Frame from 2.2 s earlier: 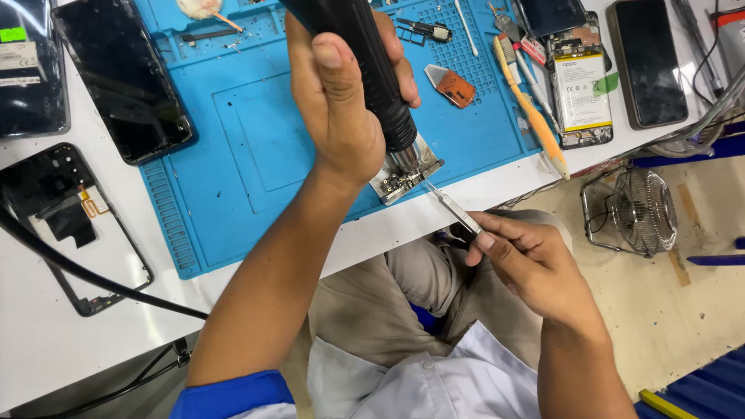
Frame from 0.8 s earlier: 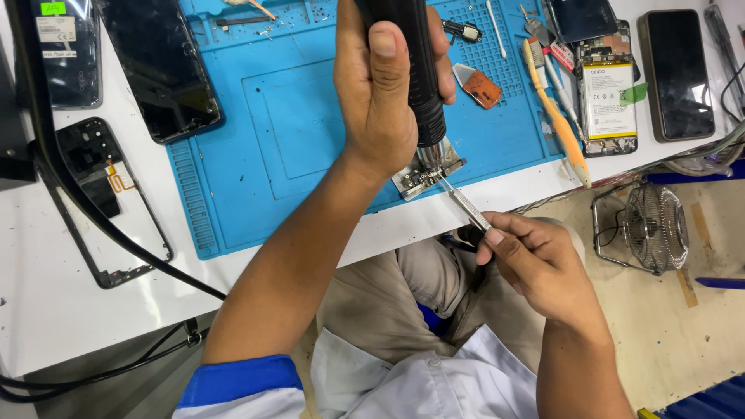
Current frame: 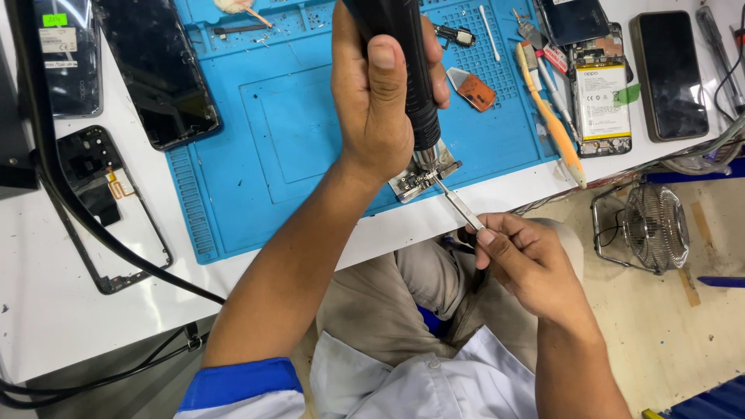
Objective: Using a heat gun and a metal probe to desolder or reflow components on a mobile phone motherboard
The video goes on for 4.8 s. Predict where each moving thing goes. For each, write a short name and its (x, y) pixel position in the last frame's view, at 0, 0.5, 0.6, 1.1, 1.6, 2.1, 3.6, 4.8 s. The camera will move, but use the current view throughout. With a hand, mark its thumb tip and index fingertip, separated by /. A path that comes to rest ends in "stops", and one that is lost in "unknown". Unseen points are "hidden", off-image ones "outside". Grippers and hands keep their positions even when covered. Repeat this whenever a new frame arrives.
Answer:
metal tweezers: (462, 208) (461, 208) (462, 208) (452, 215) stops
left hand: (383, 45)/(405, 12) (385, 44)/(401, 5) (386, 46)/(404, 1) (384, 41)/(403, 3) (389, 43)/(415, 4) (386, 39)/(414, 7) (388, 38)/(416, 21) (387, 44)/(415, 25)
right hand: (483, 231)/(475, 252) (482, 232)/(471, 247) (479, 232)/(479, 261) (470, 238)/(470, 270) (470, 243)/(452, 241) stops

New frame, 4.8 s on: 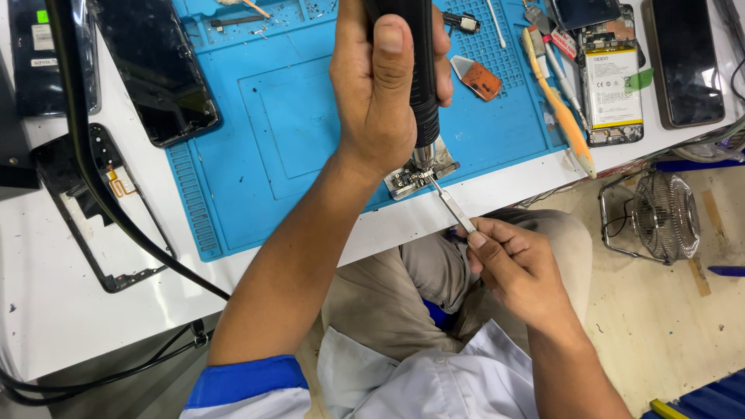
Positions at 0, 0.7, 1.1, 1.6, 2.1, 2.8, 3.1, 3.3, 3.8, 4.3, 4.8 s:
right hand: (475, 236)/(456, 231) (475, 237)/(458, 238) (472, 235)/(472, 263) (473, 235)/(474, 265) (472, 235)/(468, 262) (472, 235)/(470, 265) (473, 235)/(472, 265) (471, 236)/(468, 261) (472, 235)/(470, 265) (473, 234)/(470, 263) (475, 237)/(456, 233)

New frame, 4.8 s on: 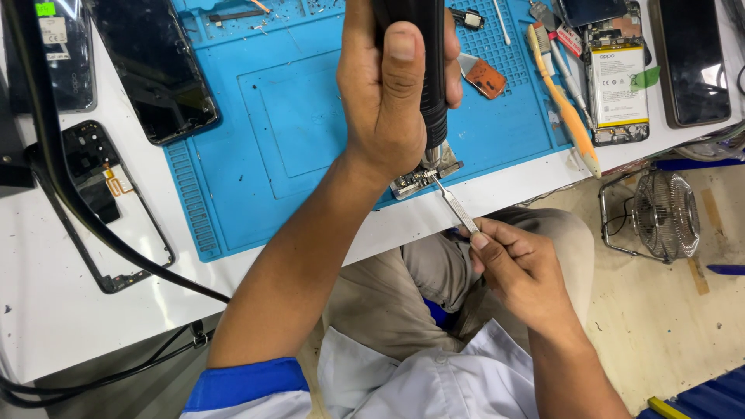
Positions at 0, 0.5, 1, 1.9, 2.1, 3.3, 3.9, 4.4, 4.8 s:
right hand: (478, 238)/(459, 233) (477, 238)/(459, 233) (478, 238)/(459, 233) (479, 237)/(459, 232) (477, 237)/(460, 233) (477, 236)/(460, 246) (476, 236)/(462, 249) (478, 237)/(458, 234) (477, 235)/(464, 252)

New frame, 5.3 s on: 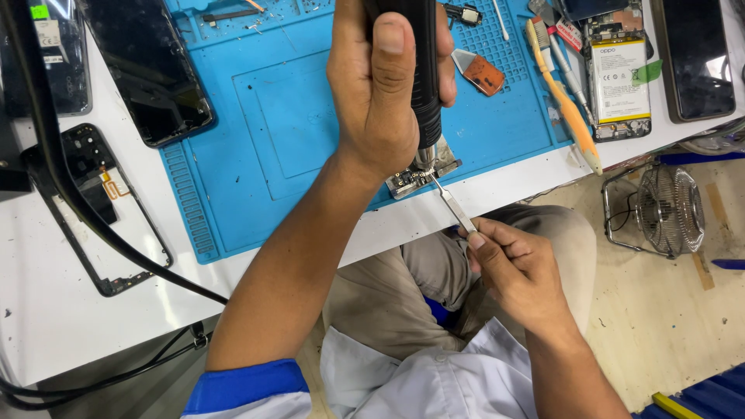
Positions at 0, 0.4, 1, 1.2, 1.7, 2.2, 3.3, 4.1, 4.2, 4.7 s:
right hand: (475, 236)/(459, 243) (475, 234)/(466, 257) (476, 236)/(457, 236) (475, 235)/(468, 260) (474, 235)/(462, 255) (481, 235)/(459, 233) (474, 238)/(456, 230) (479, 233)/(458, 231) (479, 233)/(458, 233) (480, 228)/(462, 239)

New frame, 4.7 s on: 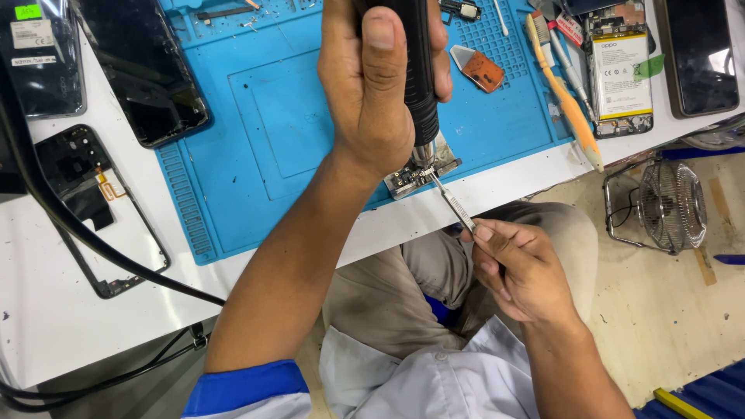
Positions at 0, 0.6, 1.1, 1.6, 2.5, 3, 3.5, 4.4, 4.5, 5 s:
right hand: (479, 227)/(462, 238) (478, 230)/(460, 239) (478, 230)/(459, 240) (477, 230)/(459, 241) (477, 228)/(457, 237) (475, 226)/(453, 235) (475, 228)/(453, 235) stops

